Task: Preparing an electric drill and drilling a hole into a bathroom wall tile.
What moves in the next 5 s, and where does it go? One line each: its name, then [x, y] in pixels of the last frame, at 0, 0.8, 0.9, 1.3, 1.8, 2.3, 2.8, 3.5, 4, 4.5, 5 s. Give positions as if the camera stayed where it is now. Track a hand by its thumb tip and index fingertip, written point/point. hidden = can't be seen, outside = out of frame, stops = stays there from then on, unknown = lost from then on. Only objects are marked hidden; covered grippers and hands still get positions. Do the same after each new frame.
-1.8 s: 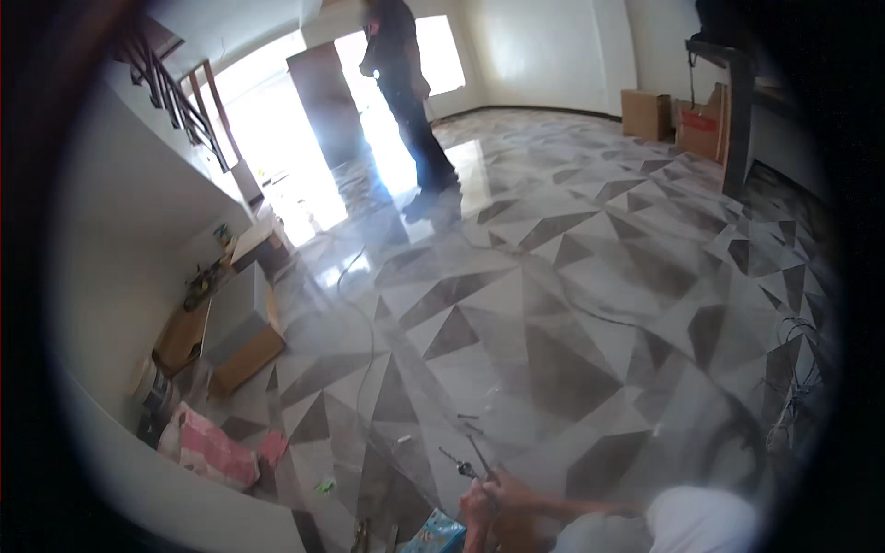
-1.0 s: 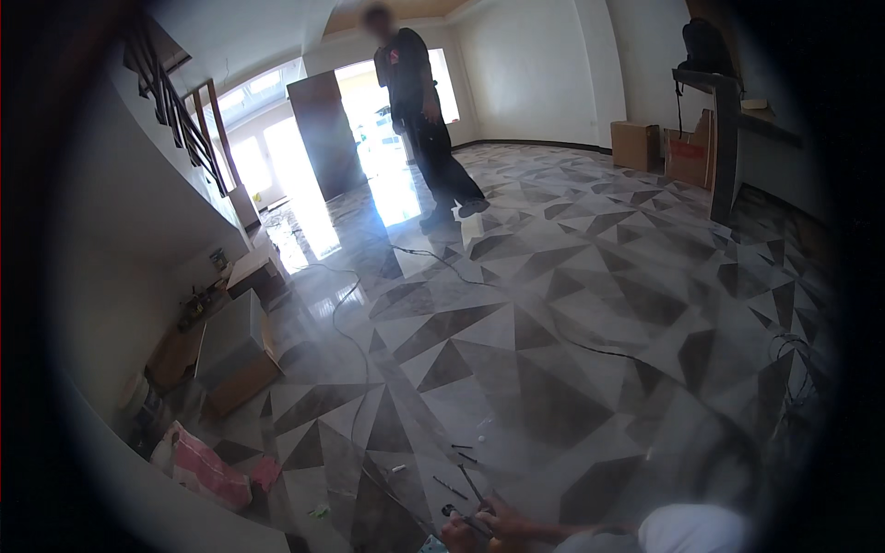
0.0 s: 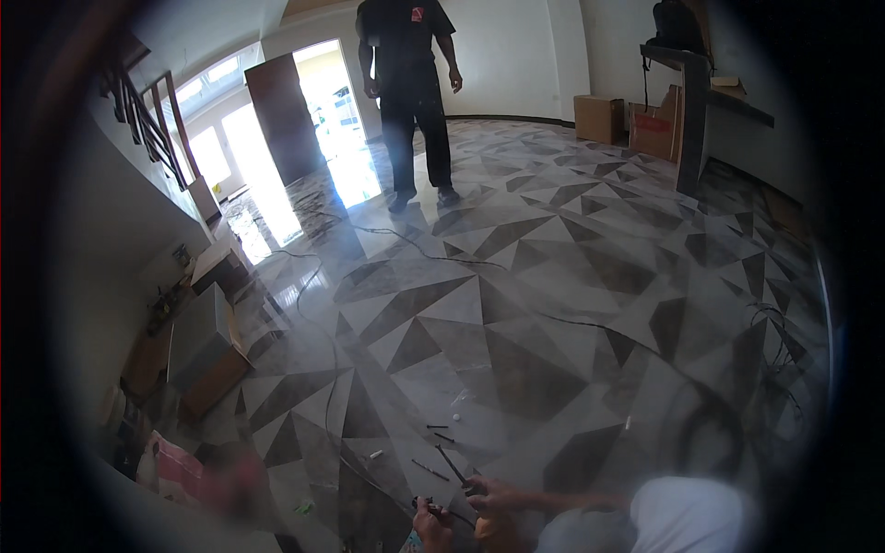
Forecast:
yellow electric drill: [492, 532] [494, 529] [495, 528] [488, 510] [493, 525] [495, 529] [497, 529] [498, 526] stops
black power plug with cord: [420, 503] [418, 498] [417, 498] [421, 497] [422, 499] [429, 485] [443, 479] [456, 476] [455, 474] [458, 474] [450, 470]
left hand: [415, 498]/[426, 504] [420, 496]/[426, 500] [420, 496]/[426, 499] [428, 491]/[431, 489] [423, 491]/[430, 497] [459, 496]/[474, 511] [467, 495]/[481, 510] [462, 497]/[474, 507] [455, 488]/[471, 503] [456, 485]/[470, 508] [466, 479]/[475, 490]
right hand: [468, 502]/[462, 486] [473, 492]/[474, 486] [474, 491]/[474, 485] [471, 491]/[470, 482] [480, 494]/[468, 482] [486, 504]/[479, 483] [487, 507]/[482, 486] [489, 511]/[479, 496] [472, 492]/[471, 500] [490, 457]/[472, 484] [461, 490]/[458, 501]

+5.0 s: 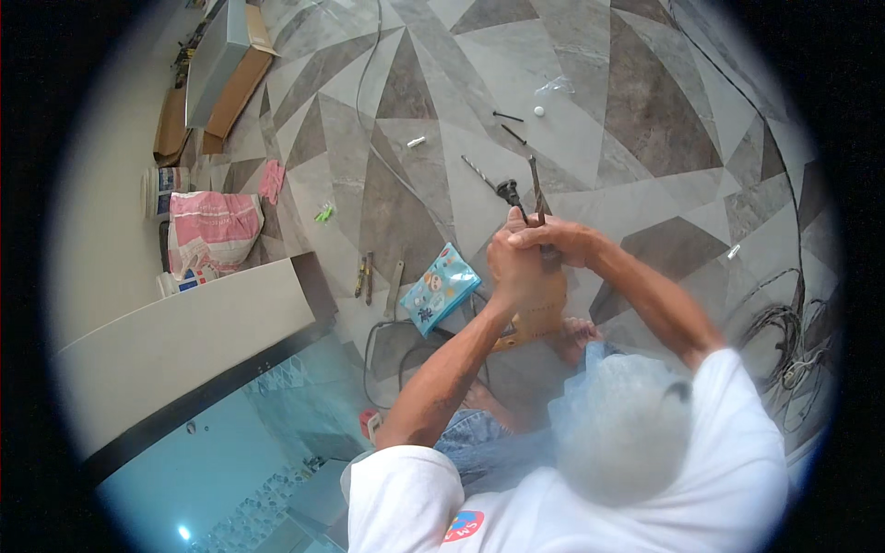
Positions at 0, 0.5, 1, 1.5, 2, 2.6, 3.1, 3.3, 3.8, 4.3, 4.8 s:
yellow electric drill: [543, 294] [541, 299] [546, 298] [544, 302] [540, 295] [542, 299] [506, 302] [472, 321] [467, 262] [452, 298] [478, 297]
black power plug with cord: [509, 191] [517, 191] [519, 187] [526, 184] [529, 181] [498, 193] [333, 248] [279, 385] [404, 449] [386, 431] [369, 432]
left hand: [525, 214]/[532, 229] [517, 212]/[530, 238] [518, 214]/[536, 223] [526, 211]/[544, 221] [529, 209]/[535, 210] [518, 207]/[522, 219] [345, 262]/[347, 258] [288, 411]/[296, 381] [408, 448]/[413, 451] [388, 426]/[384, 434] [372, 429]/[370, 429]
right hand: [512, 236]/[505, 243] [519, 234]/[509, 243] [522, 249]/[516, 240] [523, 247]/[514, 233] [512, 235]/[508, 223] [532, 272]/[542, 250] [470, 293]/[457, 266] [426, 326]/[414, 301] [377, 272]/[380, 261] [381, 321]/[386, 303] [404, 312]/[409, 297]

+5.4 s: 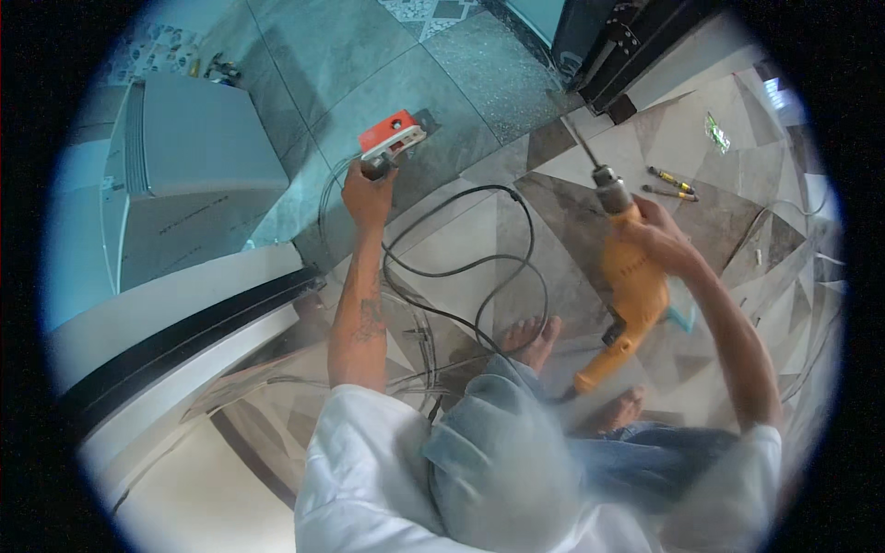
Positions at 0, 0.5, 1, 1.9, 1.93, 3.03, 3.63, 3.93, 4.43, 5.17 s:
yellow electric drill: [633, 276] [601, 235] [600, 234] [595, 222] [595, 222] [598, 235] [568, 216] hidden hidden hidden
black power plug with cord: [378, 166] [379, 163] [367, 151] [355, 160] [355, 160] [332, 174] [344, 160] [344, 160] hidden hidden
red and white extension socket: [393, 137] [387, 138] [397, 161] [384, 160] [384, 161] [355, 154] [323, 142] [323, 142] [323, 142] hidden
left hand: [395, 165]/[373, 170] [394, 166]/[376, 165] [377, 165]/[369, 172] [348, 178]/[343, 168] [347, 177]/[342, 168] [323, 188]/[323, 184] [603, 403]/[539, 296] unknown
right hand: [622, 230]/[621, 221] [574, 191]/[583, 188] [550, 180]/[560, 143] [402, 180]/[390, 142] [401, 180]/[389, 142] [573, 223]/[599, 196] [523, 155]/[549, 136] unknown

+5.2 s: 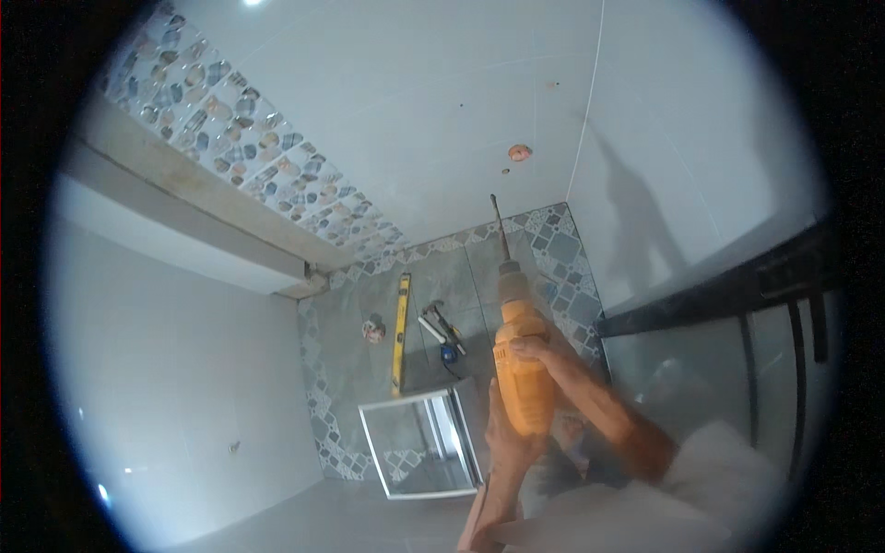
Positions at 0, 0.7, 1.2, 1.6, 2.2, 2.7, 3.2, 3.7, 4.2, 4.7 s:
yellow electric drill: [524, 366] [489, 198] [495, 197] [496, 198] [489, 191] [492, 198] stops
left hand: [552, 408]/[493, 379] [517, 237]/[477, 223] [525, 236]/[483, 224] [528, 239]/[483, 224] [522, 225]/[488, 212] [524, 235]/[494, 226] [525, 233]/[496, 224] [527, 237]/[492, 218] [527, 238]/[500, 226] [528, 237]/[500, 227]
right hand: [513, 341]/[511, 318] [475, 178]/[478, 178] stops

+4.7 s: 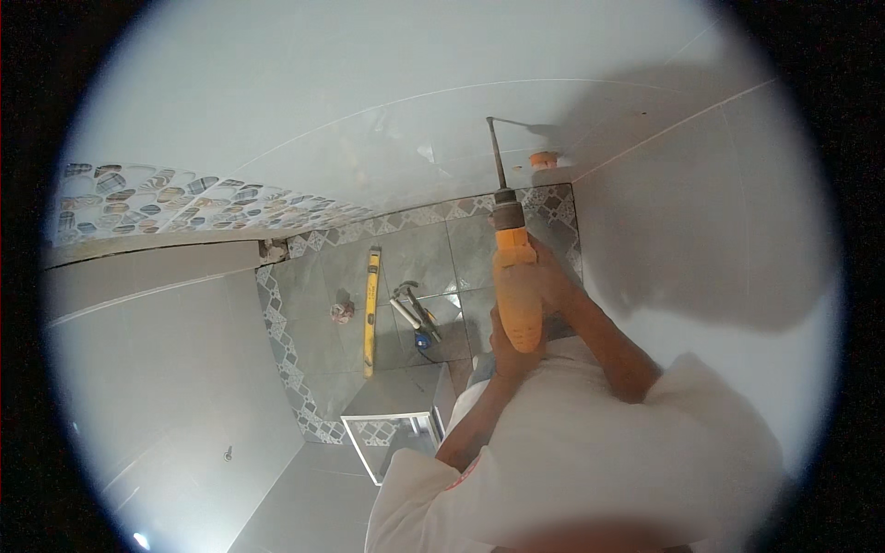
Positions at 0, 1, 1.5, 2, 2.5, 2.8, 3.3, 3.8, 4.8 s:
right hand: [504, 272]/[501, 246] [506, 272]/[502, 245] [506, 271]/[501, 248] [502, 277]/[497, 248] [506, 276]/[498, 248] [506, 280]/[500, 256] stops

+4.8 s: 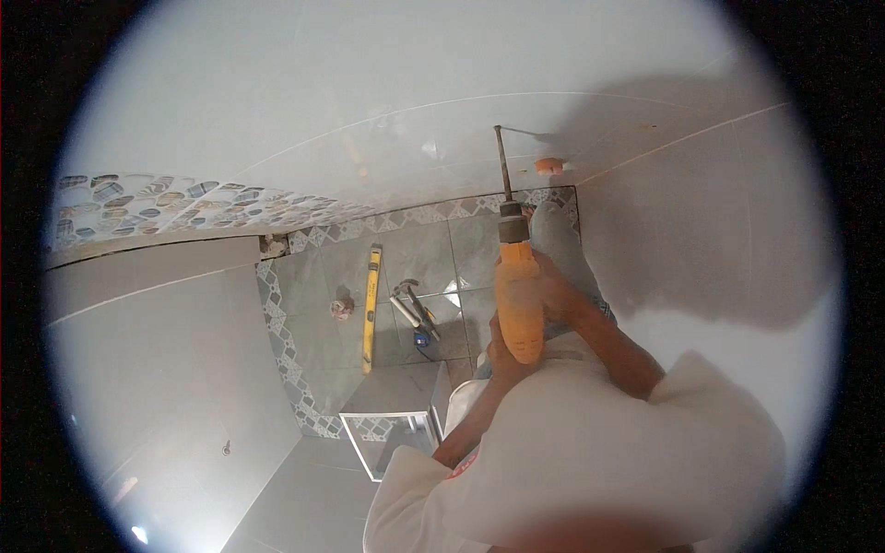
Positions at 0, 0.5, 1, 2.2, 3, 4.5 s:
left hand: [540, 334]/[506, 308] [538, 333]/[504, 310] [538, 334]/[504, 310] [538, 333]/[505, 310] [539, 333]/[507, 311] [520, 330]/[510, 314]

